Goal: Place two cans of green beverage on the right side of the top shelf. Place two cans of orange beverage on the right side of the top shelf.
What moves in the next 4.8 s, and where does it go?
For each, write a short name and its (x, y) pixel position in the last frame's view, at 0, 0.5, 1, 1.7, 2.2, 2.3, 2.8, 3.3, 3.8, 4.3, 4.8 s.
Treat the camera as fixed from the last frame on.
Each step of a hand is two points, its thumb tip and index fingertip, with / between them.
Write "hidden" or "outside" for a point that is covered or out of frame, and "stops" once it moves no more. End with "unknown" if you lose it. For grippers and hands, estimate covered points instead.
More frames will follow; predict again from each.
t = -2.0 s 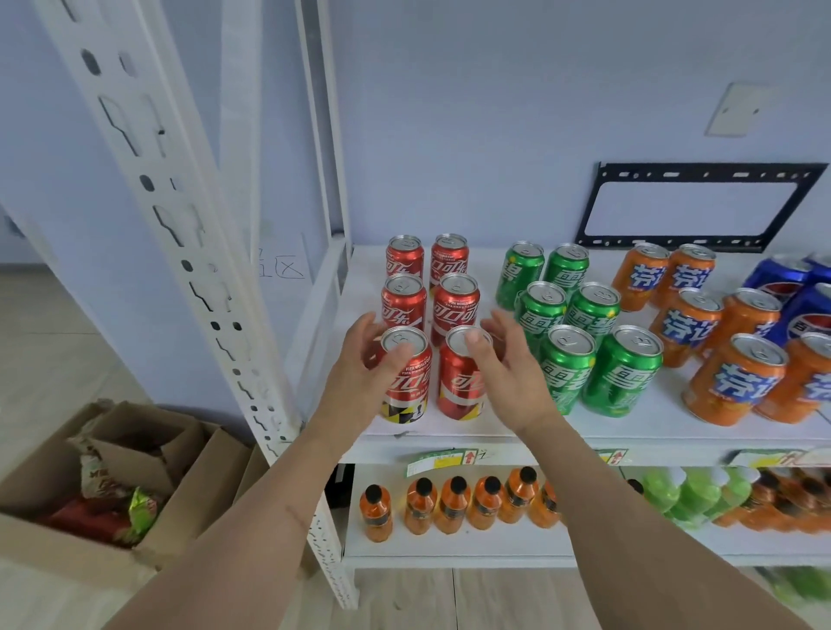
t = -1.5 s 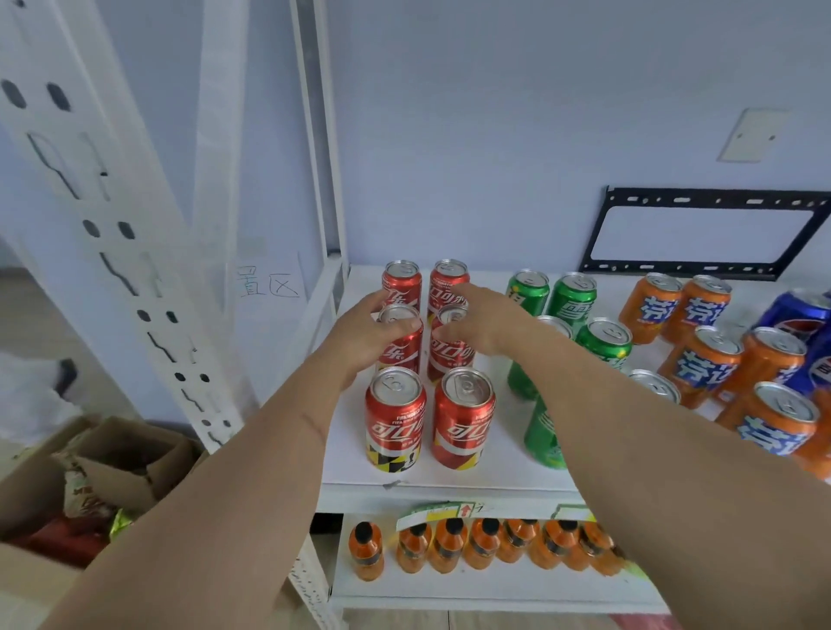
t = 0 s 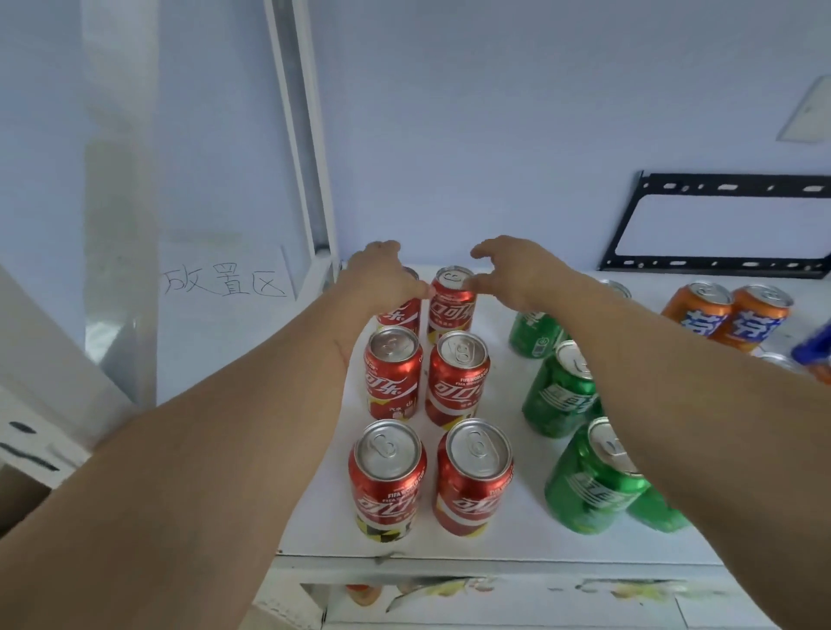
green Sprite can: (593, 478) (593, 478) (593, 478) (593, 478) (593, 478) (593, 478) (588, 471) (577, 463) (536, 459) stops
green Sprite can: (660, 509) (660, 509) (660, 509) (660, 509) (660, 509) (660, 509) (672, 469) (669, 472) (676, 461) stops
left hand: (437, 287)/(395, 241) (568, 295)/(534, 251) (570, 318)/(541, 270) (616, 385)/(580, 333) (652, 328)/(591, 302) (678, 379)/(609, 340) (661, 486)/(616, 424) (663, 484)/(612, 419) (795, 400)/(757, 361) (791, 294)/(734, 264) (727, 316)/(680, 275)
right hand: (460, 279)/(473, 246) (592, 301)/(600, 258) (591, 319)/(602, 280) (636, 383)/(617, 342) (709, 341)/(684, 315) (743, 397)/(707, 355) (639, 518)/(667, 449) (646, 525)/(667, 456) (821, 430)/(795, 409) (819, 297)/(811, 263) (742, 324)/(739, 297)

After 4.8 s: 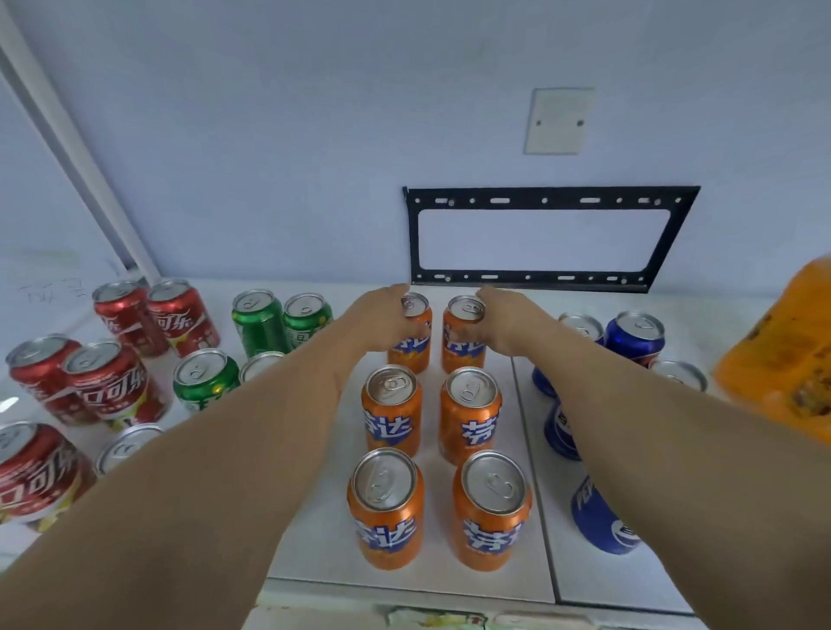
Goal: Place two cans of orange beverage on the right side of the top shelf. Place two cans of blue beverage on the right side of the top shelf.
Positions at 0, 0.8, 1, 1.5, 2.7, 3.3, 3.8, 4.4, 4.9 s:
orange Fanta can: (387, 508) (387, 508) (387, 508) (387, 508) (392, 478) (429, 514) stops
left hand: (429, 328)/(408, 287) (420, 408)/(409, 373) (424, 399)/(415, 368) (425, 378)/(405, 344) (413, 514)/(390, 457) (568, 355)/(549, 319) (601, 332)/(567, 293) (608, 334)/(568, 302) (646, 395)/(590, 373)
right hand: (449, 336)/(471, 310) (446, 417)/(456, 366) (446, 413)/(460, 365) (464, 374)/(501, 353) (426, 571)/(479, 495) (677, 351)/(685, 330) (623, 333)/(641, 303) (619, 327)/(638, 309) (655, 392)/(655, 359)

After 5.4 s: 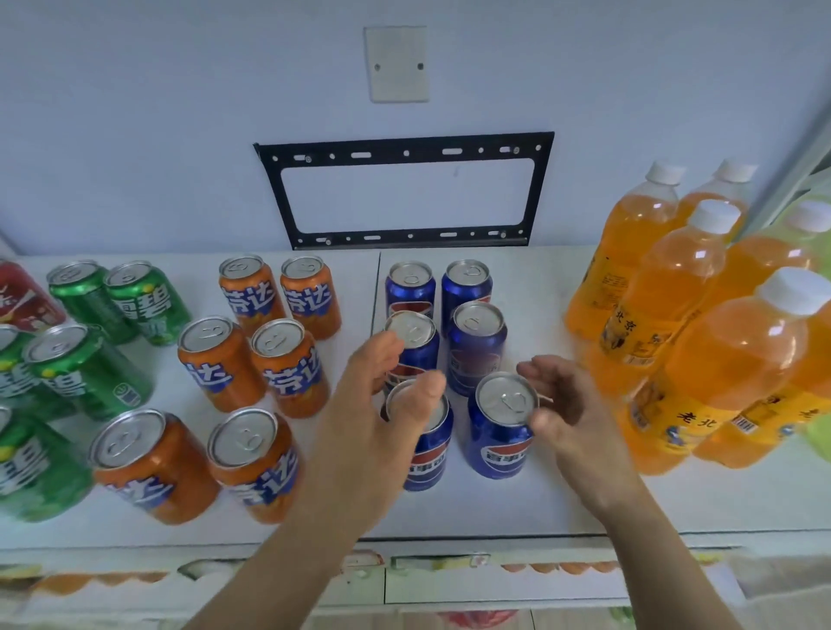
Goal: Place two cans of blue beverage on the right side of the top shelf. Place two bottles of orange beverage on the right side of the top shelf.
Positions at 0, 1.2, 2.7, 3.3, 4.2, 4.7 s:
blue Pepsi can: (421, 439) (408, 455) hidden hidden (422, 451) (422, 451)
blue Pepsi can: (501, 425) (498, 442) (560, 467) stops
orange soda bottle: (783, 390) (783, 390) (783, 390) (783, 390) (783, 390) (748, 359)
left hand: (439, 377)/(407, 328) (451, 444)/(432, 376) (708, 156)/(662, 141) (700, 162)/(656, 140) outside/(742, 282) (805, 379)/(720, 310)
right hand: (518, 414)/(528, 361) (454, 503)/(519, 432) (734, 153)/(737, 139) (736, 161)/(749, 143) outside (714, 448)/(745, 400)

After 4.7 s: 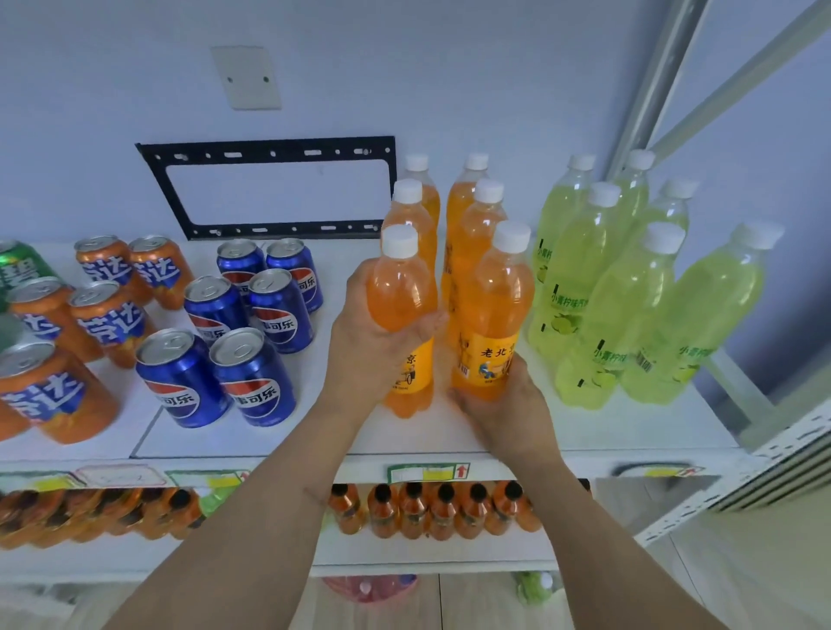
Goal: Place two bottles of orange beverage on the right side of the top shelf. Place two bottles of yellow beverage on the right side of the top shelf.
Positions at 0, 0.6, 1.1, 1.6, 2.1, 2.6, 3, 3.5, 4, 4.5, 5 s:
orange soda bottle: (404, 321) (404, 329) (431, 361) stops
yellow-green soda bottle: (615, 318) (615, 318) (615, 318) (615, 318) (615, 318) (615, 318) (615, 318) (615, 318) (617, 317) (597, 318) (602, 324)
yellow-green soda bottle: (695, 316) (695, 316) (695, 316) (695, 316) (695, 316) (695, 316) (695, 316) (695, 316) (684, 317) (661, 320) (662, 320)
left hand: (442, 309)/(383, 257) (427, 331)/(351, 268) (555, 251)/(524, 246) (614, 125)/(580, 129) (600, 170)/(586, 155) (584, 168)/(560, 163) (637, 156)/(578, 171) (672, 132)/(614, 141) (684, 251)/(641, 235) (667, 327)/(580, 276) (674, 333)/(585, 277)
right hand: (452, 387)/(494, 351) (472, 418)/(512, 433) (636, 242)/(651, 245) (665, 141)/(676, 130) (621, 170)/(626, 169) (625, 169)/(627, 167) (639, 178)/(680, 197) (693, 162)/(706, 146) (717, 261)/(712, 239) (628, 376)/(662, 354) (628, 392)/(664, 367)

